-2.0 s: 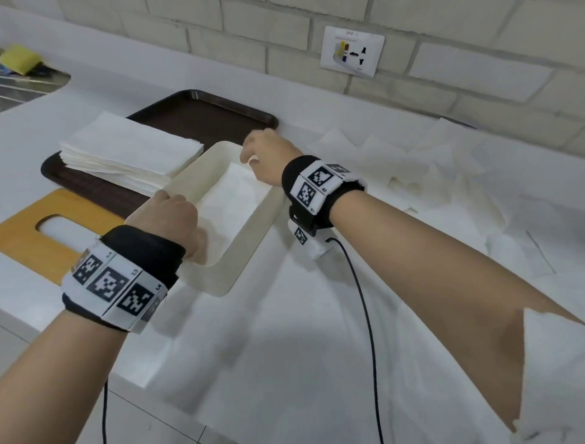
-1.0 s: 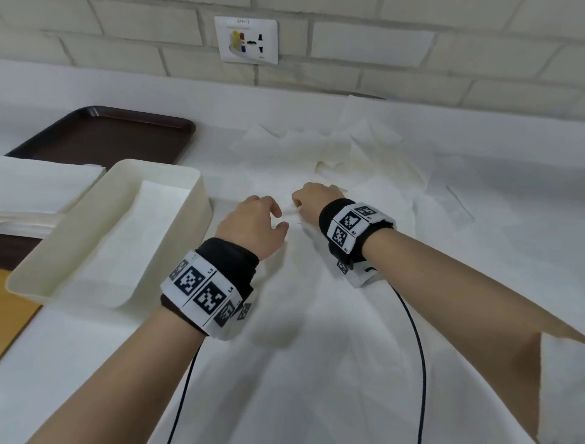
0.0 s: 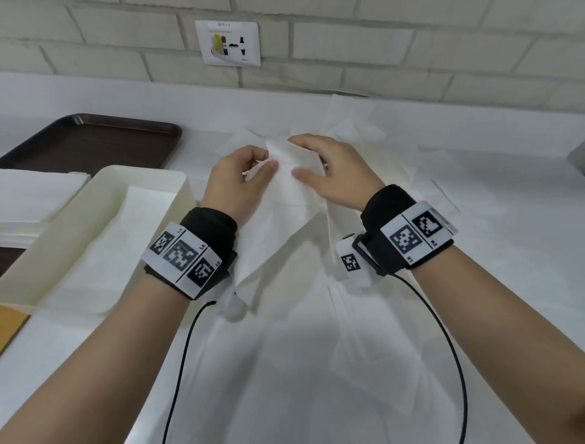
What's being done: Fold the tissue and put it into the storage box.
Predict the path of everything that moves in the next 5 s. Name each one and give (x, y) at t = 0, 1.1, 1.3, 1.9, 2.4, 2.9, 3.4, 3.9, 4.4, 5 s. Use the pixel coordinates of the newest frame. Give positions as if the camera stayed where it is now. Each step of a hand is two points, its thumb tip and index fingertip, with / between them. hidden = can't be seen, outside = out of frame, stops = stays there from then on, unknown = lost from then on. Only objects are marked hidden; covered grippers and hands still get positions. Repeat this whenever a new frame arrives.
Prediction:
white tissue bunch: (279, 215) (282, 240) (256, 256) (238, 256) (240, 241) (271, 243) (274, 234) (285, 228) (227, 235) (232, 247)
left hand: (276, 158)/(277, 164) (260, 204)/(250, 182) (235, 232)/(230, 210) (214, 234)/(217, 216) (214, 214)/(200, 186) (246, 178)/(268, 178) (255, 192)/(257, 183) (245, 176)/(264, 194) (182, 201)/(202, 206) (200, 217)/(213, 213)
right hand: (291, 168)/(284, 141) (278, 181)/(282, 177) (281, 194)/(282, 179) (282, 192)/(270, 188) (309, 140)/(310, 139) (310, 155)/(303, 155) (303, 169)/(289, 167) (292, 186)/(287, 176) (256, 200)/(260, 173) (266, 179)/(265, 186)

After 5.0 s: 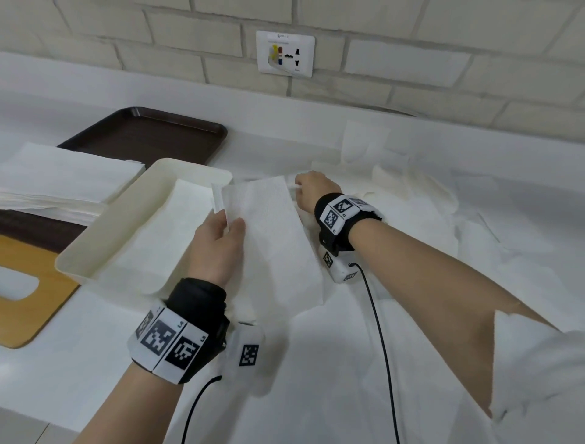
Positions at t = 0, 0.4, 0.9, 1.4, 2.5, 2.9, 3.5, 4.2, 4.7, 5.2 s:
white tissue bunch: (271, 249) (284, 246) (321, 210) (319, 222) (313, 180) (312, 170) (317, 170) (310, 176) (312, 180) (314, 185)
left hand: (246, 216)/(257, 214) (260, 215)/(260, 198) (275, 174)/(294, 185) (319, 202)/(260, 154) (298, 204)/(286, 176) (306, 184)/(282, 156) (301, 167)/(289, 151) (303, 200)/(286, 165) (288, 199)/(287, 182) (280, 179)/(259, 139)
right hand: (304, 187)/(303, 194) (347, 145)/(346, 139) (353, 179)/(355, 191) (332, 202)/(344, 185) (327, 202)/(333, 188) (327, 181)/(338, 164) (323, 186)/(331, 170) (327, 195)/(335, 180) (329, 195)/(333, 180) (344, 173)/(331, 157)

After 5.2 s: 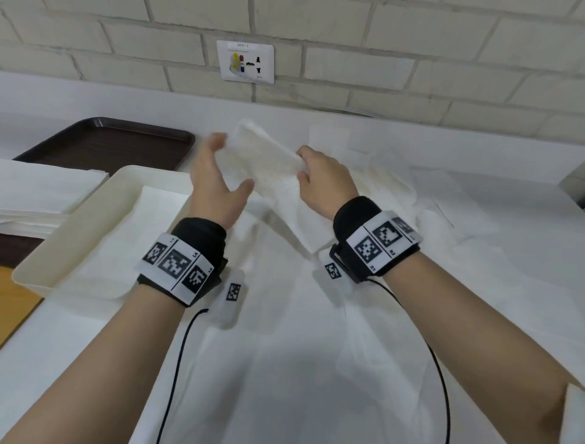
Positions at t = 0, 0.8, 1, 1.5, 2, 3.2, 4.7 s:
white tissue bunch: (279, 183) (269, 218) (267, 210) (267, 186) (246, 226) (143, 237) (137, 239)
left hand: (245, 179)/(222, 141) (238, 219)/(227, 205) (235, 213)/(226, 205) (250, 203)/(245, 199) (222, 234)/(224, 186) (103, 278)/(121, 240) (268, 223)/(268, 228)
right hand: (305, 170)/(293, 156) (300, 208)/(280, 196) (300, 200)/(279, 188) (287, 188)/(278, 179) (263, 180)/(260, 160) (173, 192)/(167, 192) (320, 259)/(322, 240)

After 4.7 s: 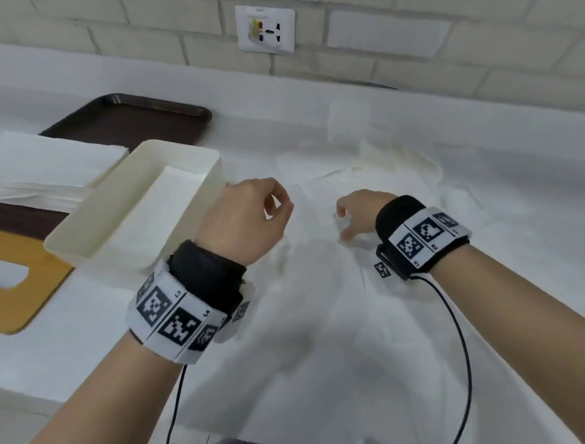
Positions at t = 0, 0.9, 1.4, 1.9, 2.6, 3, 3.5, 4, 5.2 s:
white tissue bunch: (343, 224) (346, 178) (356, 170) (346, 213) (352, 214) (345, 218) (345, 207) (378, 174) (394, 198)
left hand: (291, 197)/(291, 202) (333, 196)/(306, 150) (358, 165)/(357, 160) (336, 193)/(338, 202) (336, 198)/(356, 197) (330, 189)/(325, 131) (351, 136)/(369, 156) (351, 115)/(365, 140) (392, 166)/(400, 152)
right hand: (340, 237)/(342, 218) (355, 172)/(360, 174) (398, 151)/(404, 150) (398, 243)/(400, 217) (455, 164)/(443, 171) (496, 118)/(501, 125) (473, 121)/(475, 122) (451, 132)/(461, 139) (424, 102)/(428, 100)

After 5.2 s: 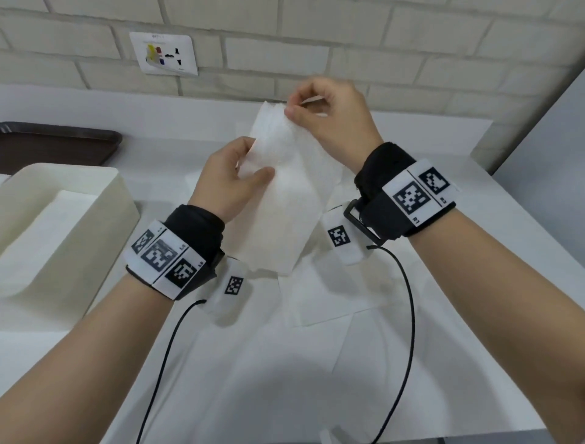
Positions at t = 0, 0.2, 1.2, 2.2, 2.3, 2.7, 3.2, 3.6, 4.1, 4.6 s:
white tissue bunch: (279, 192) (255, 198) (224, 200) (276, 182) (275, 179) (260, 171) (254, 180) (237, 171) (210, 184) (192, 162)
left hand: (273, 164)/(272, 151) (235, 170)/(230, 152) (196, 183)/(187, 155) (248, 148)/(259, 152) (240, 146)/(252, 149) (219, 145)/(233, 156) (218, 151)/(237, 160) (194, 142)/(209, 144) (191, 179)/(182, 164) (181, 171)/(159, 146)
right hand: (284, 107)/(285, 105) (306, 180)/(312, 168) (320, 185)/(318, 185) (322, 127)/(312, 136) (319, 128)/(306, 133) (287, 138)/(284, 136) (271, 145)/(287, 151) (248, 155)/(269, 139) (219, 183)/(230, 159) (205, 171)/(207, 158)

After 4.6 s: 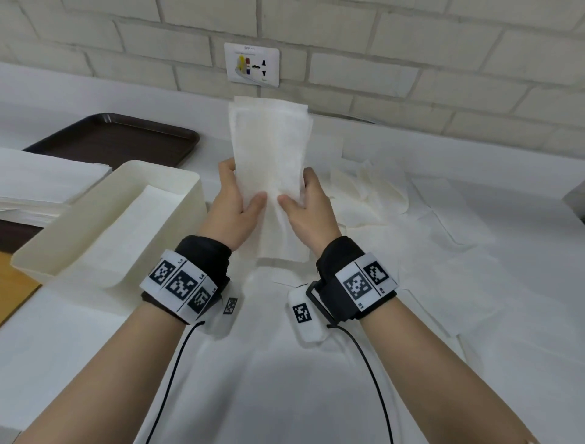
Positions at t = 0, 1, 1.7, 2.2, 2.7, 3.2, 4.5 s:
white tissue bunch: (271, 180) (271, 173) (265, 177) (268, 182) (278, 212) (275, 215) (253, 184)
left hand: (260, 188)/(243, 161) (260, 190)/(241, 163) (246, 180)/(240, 166) (242, 176)/(203, 146) (245, 207)/(245, 193) (262, 214)/(242, 199) (239, 208)/(231, 187)
right hand: (282, 191)/(285, 178) (283, 187)/(288, 175) (283, 189)/(284, 177) (296, 176)/(293, 169) (311, 193)/(289, 181) (305, 205)/(285, 196) (272, 157)/(253, 124)

